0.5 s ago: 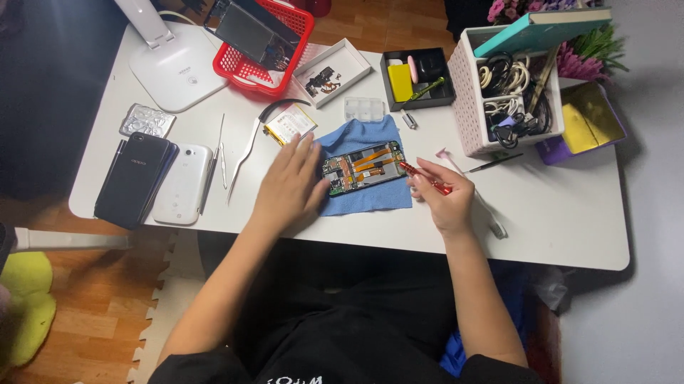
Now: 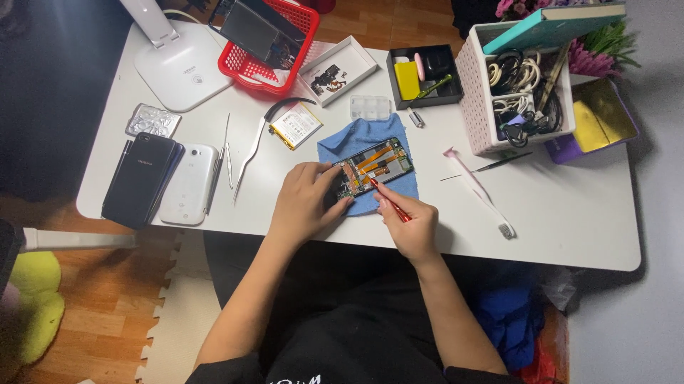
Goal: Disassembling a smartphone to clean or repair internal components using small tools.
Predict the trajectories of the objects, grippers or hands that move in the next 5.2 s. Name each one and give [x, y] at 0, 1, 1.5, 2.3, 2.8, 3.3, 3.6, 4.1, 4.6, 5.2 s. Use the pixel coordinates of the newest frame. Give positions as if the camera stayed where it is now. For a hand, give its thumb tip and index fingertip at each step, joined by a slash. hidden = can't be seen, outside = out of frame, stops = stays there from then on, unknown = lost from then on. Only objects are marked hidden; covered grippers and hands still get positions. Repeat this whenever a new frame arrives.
red precision screwdriver: [390, 201] [383, 206] [380, 205] [378, 202] [373, 190] [375, 194] [376, 195] [388, 183] [411, 176] [403, 165]
left hand: [347, 199]/[338, 168] [353, 209]/[345, 172] [352, 207]/[346, 179] [352, 207]/[346, 180] [350, 207]/[345, 181] [350, 208]/[345, 183] [350, 207]/[344, 182] [349, 202]/[344, 176] [389, 180]/[372, 144] [394, 183]/[376, 149]
right hand: [382, 200]/[378, 185] [381, 200]/[369, 190] [380, 201]/[369, 190] [377, 197]/[365, 187] [378, 189]/[367, 178] [378, 191]/[367, 183] [379, 191]/[367, 183] [398, 188]/[390, 178] [414, 173]/[408, 165] [410, 165]/[401, 152]

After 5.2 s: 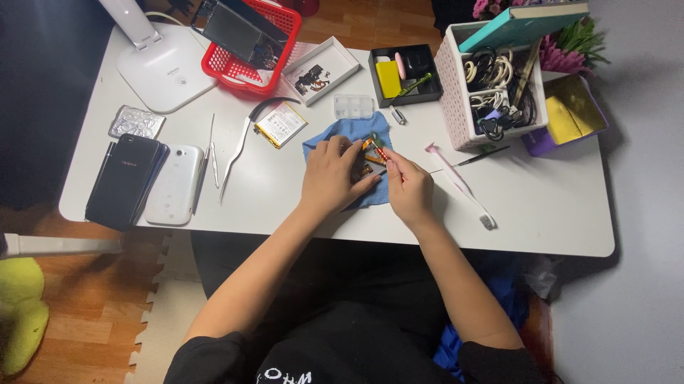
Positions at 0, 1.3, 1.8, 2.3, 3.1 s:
opened smartphone: [363, 165] [355, 174] stops
red precision screwdriver: [386, 159] [395, 130] [390, 130] [388, 132] [390, 137]
left hand: [377, 177]/[359, 144] [375, 136]/[370, 137] [373, 131]/[366, 134] [369, 136]/[364, 136] [342, 90]/[338, 97]
right hand: [392, 158]/[383, 147] [385, 134]/[386, 139] [381, 131]/[381, 138] [384, 136]/[384, 143] [381, 146]/[392, 156]

